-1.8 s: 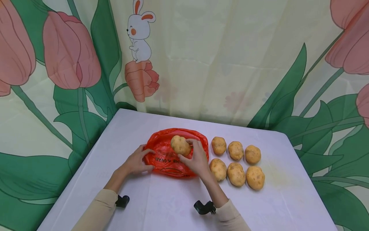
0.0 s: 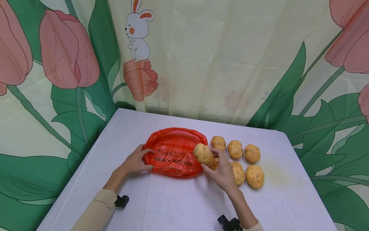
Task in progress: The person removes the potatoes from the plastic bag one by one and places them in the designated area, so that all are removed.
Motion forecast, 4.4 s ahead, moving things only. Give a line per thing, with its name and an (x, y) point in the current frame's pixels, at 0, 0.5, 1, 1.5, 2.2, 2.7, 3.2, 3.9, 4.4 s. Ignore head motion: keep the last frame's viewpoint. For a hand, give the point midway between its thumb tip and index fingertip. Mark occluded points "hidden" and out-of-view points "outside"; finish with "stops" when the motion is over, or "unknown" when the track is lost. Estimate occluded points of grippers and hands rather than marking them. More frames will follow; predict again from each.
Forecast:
yellow-brown potato: (204, 154) (215, 154) (225, 155) (234, 156) (251, 161) (268, 165) (277, 172) (277, 179) (276, 180)
right hand: (209, 158) (220, 159) (230, 159) (239, 160) (257, 165) (274, 170) (285, 177) (284, 184) (283, 184)

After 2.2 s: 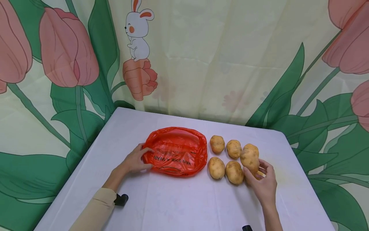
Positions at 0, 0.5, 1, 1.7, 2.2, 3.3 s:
yellow-brown potato: (250, 160) (266, 165) (274, 171) (275, 178) stops
right hand: (255, 164) (272, 169) (282, 175) (281, 183) (281, 183) unknown

